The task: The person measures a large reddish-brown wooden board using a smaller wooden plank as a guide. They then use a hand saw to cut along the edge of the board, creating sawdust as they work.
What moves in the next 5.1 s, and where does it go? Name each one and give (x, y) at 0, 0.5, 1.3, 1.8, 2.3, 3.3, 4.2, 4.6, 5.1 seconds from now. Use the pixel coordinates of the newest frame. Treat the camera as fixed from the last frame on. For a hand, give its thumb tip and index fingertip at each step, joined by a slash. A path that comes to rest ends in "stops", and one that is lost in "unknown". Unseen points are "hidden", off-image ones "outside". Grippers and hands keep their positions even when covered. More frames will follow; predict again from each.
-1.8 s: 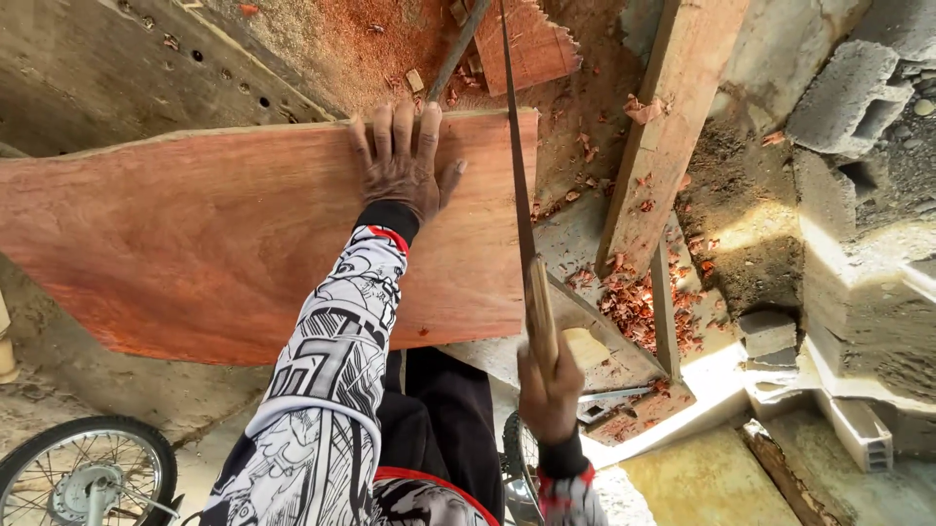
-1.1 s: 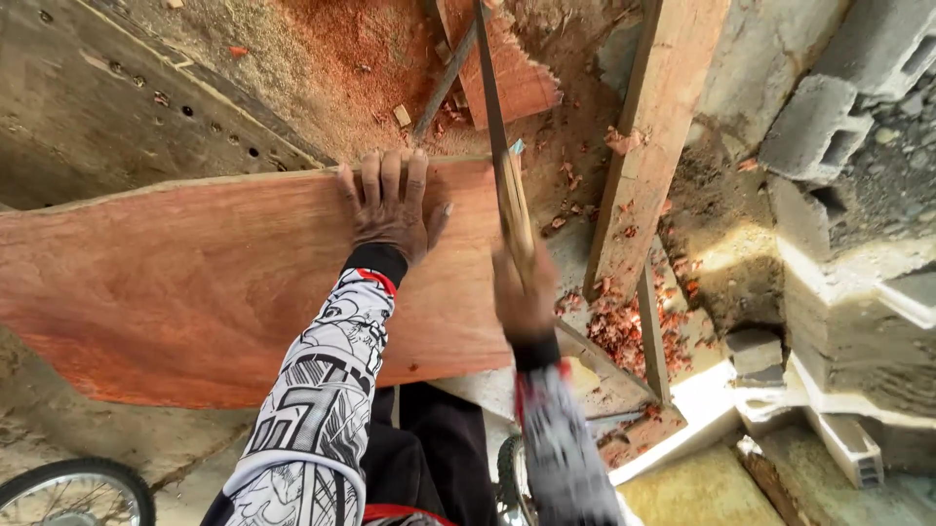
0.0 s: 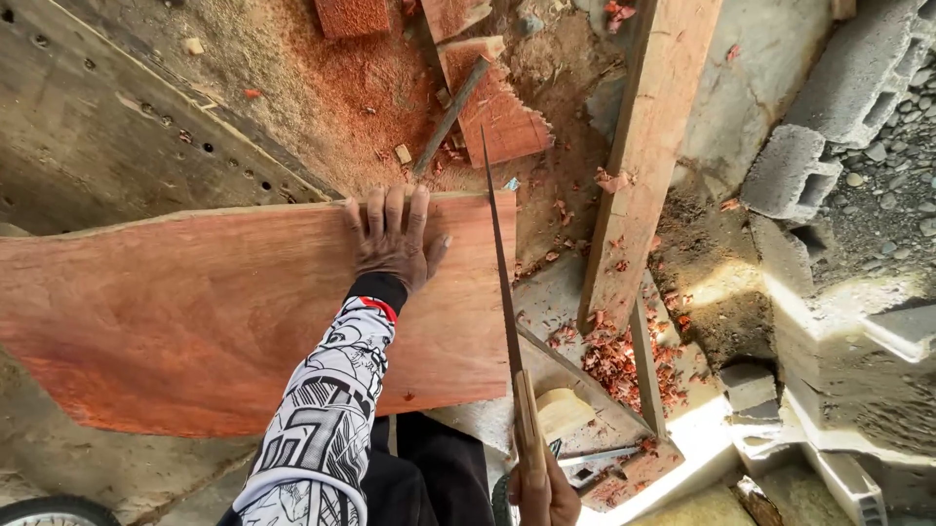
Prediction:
hand saw with wooden handle: (510, 329) (507, 321) (491, 159) (487, 162) (513, 309) (510, 336) (496, 240) (489, 159) (508, 331)
left hand: (445, 242)/(421, 191) (446, 240)/(420, 191) (445, 241)/(419, 190) (410, 235)/(365, 186) stops
right hand: (537, 454)/(529, 423) (530, 437)/(511, 415) (508, 259)/(492, 267) (508, 243)/(492, 244) (544, 424)/(523, 418) (534, 455)/(515, 437) (516, 351)/(504, 359) (503, 248)/(496, 227) (541, 461)/(522, 431)

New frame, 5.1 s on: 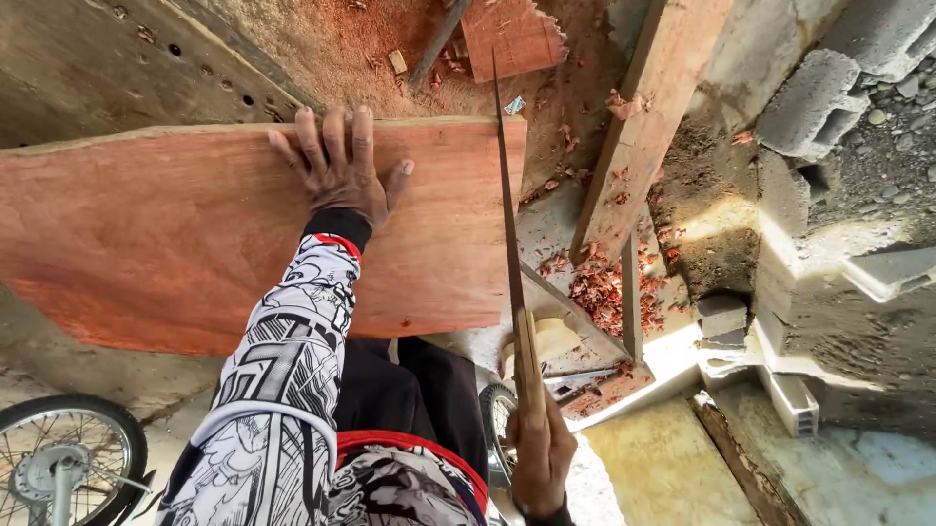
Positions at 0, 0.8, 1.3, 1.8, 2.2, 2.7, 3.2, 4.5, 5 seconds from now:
hand saw with wooden handle: (513, 270) (503, 72) (502, 79) (504, 77) (509, 233) (507, 194) (502, 131) (505, 247) (502, 161)
right hand: (539, 394)/(521, 365) (516, 206)/(499, 222) (514, 199)/(496, 207) (513, 199)/(496, 202) (523, 354)/(520, 324) (519, 306)/(505, 313) (515, 261)/(500, 280) (521, 355)/(510, 341) (524, 274)/(504, 270)

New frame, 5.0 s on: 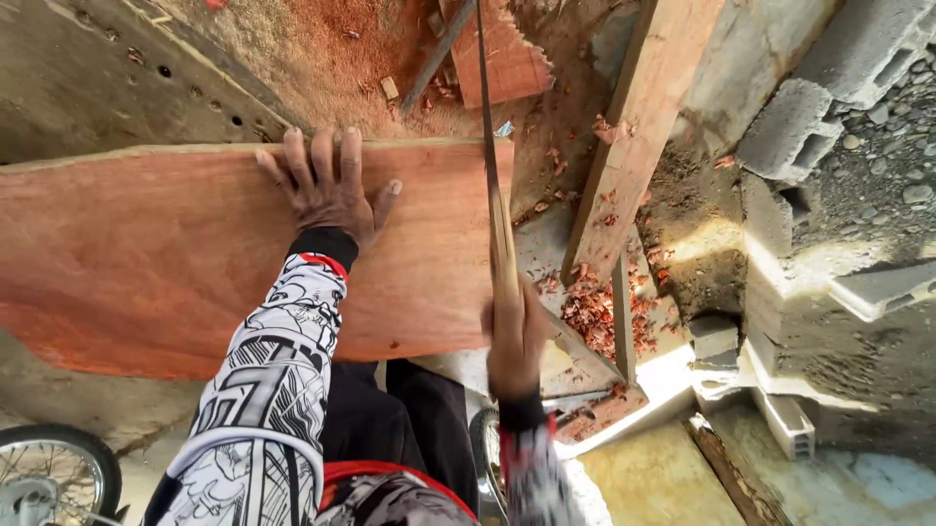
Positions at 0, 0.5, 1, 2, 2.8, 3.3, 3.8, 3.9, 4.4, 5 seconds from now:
hand saw with wooden handle: (493, 178) (490, 114) (487, 101) (483, 103) (490, 110) (486, 108) (487, 131) (487, 117) (485, 122) (490, 156)
right hand: (515, 290)/(494, 286) (511, 242)/(496, 255) (509, 211)/(492, 225) (502, 223)/(487, 244) (503, 236)/(496, 215) (505, 233)/(488, 254) (504, 274)/(489, 286) (501, 254)/(488, 274) (501, 232)/(482, 237) (508, 281)/(489, 296)

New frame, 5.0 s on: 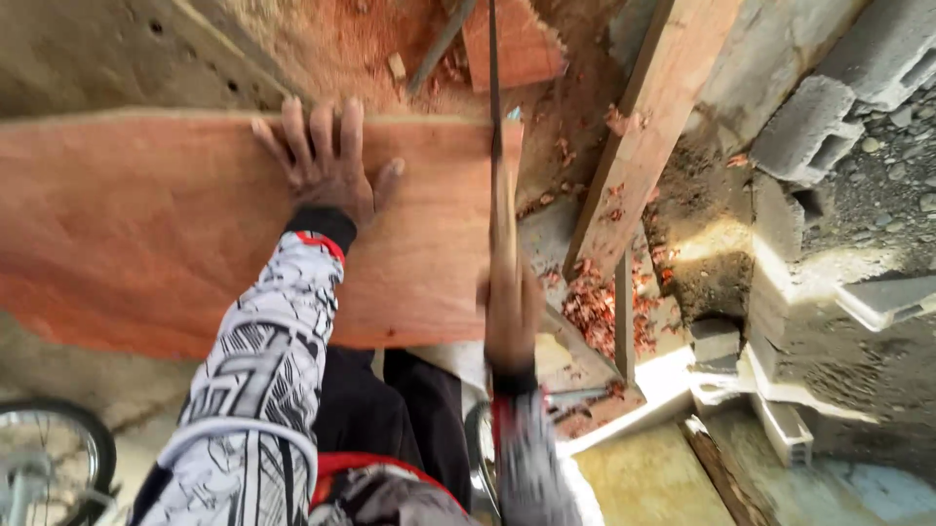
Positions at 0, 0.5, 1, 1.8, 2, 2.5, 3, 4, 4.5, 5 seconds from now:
hand saw with wooden handle: (497, 149) (491, 89) (494, 239) (492, 193) (497, 292) (492, 161) (489, 104) (489, 118) (492, 109) (490, 321)
right hand: (510, 279)/(491, 293) (503, 200)/(487, 181) (517, 367)/(500, 345) (504, 302)/(488, 310) (513, 403)/(494, 390) (511, 278)/(489, 278) (508, 235)/(489, 255) (500, 225)/(483, 249) (503, 222)/(483, 220) (501, 431)/(486, 403)

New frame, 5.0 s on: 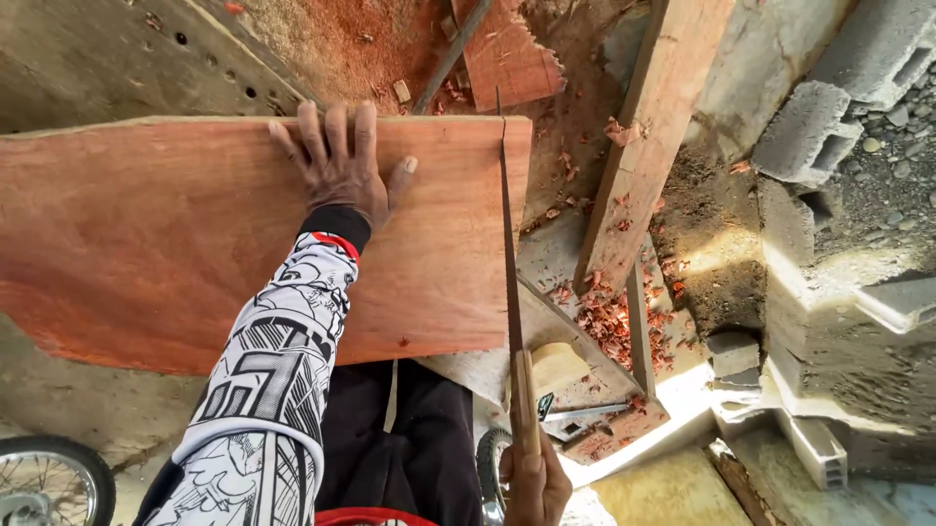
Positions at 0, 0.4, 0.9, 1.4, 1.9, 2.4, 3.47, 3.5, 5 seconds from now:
hand saw with wooden handle: (513, 310) (510, 206) (508, 179) (506, 78) (510, 263) (506, 289) (508, 141) (509, 173) (497, 91)
left hand: (408, 159)/(361, 104) (410, 161)/(363, 105) (411, 159)/(364, 102) (412, 158)/(365, 100) (412, 159)/(364, 101) (411, 158)/(365, 102) (425, 172)/(382, 123) stops
right hand: (534, 423)/(514, 397) (528, 322)/(512, 328) (529, 299)/(509, 309) (525, 188)/(504, 174) (531, 343)/(508, 346) (523, 388)/(507, 371) (522, 258)/(502, 270) (524, 301)/(503, 310) (522, 219)/(504, 240)

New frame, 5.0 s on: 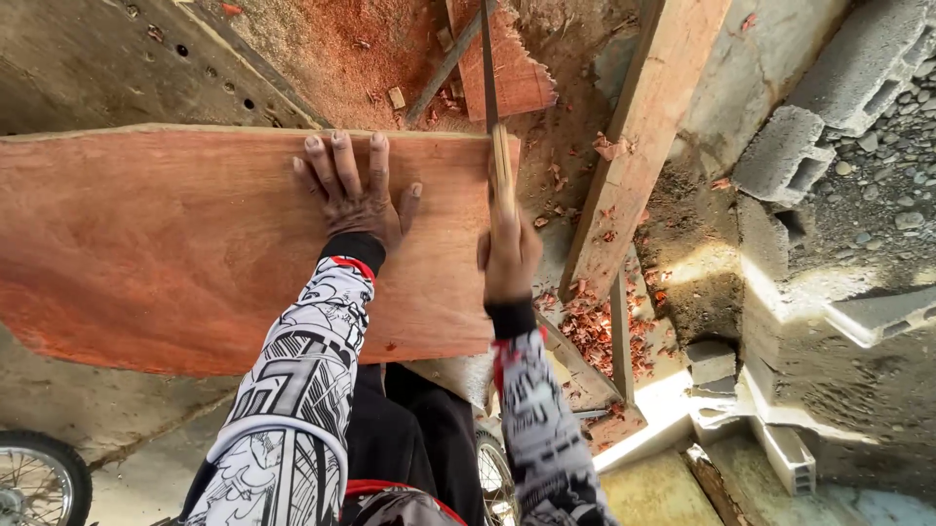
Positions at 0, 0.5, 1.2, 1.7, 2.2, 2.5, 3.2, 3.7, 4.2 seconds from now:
hand saw with wooden handle: (491, 111) (493, 104) (496, 91) (498, 264) (500, 302) (493, 130) (495, 315) (493, 275) (497, 106)
right hand: (510, 232)/(492, 250) (514, 236)/(495, 247) (510, 188)/(496, 171) (522, 376)/(500, 365) (521, 407)/(498, 394) (512, 234)/(492, 261) (513, 430)/(494, 407) (507, 385)/(490, 363) (504, 228)/(490, 216)

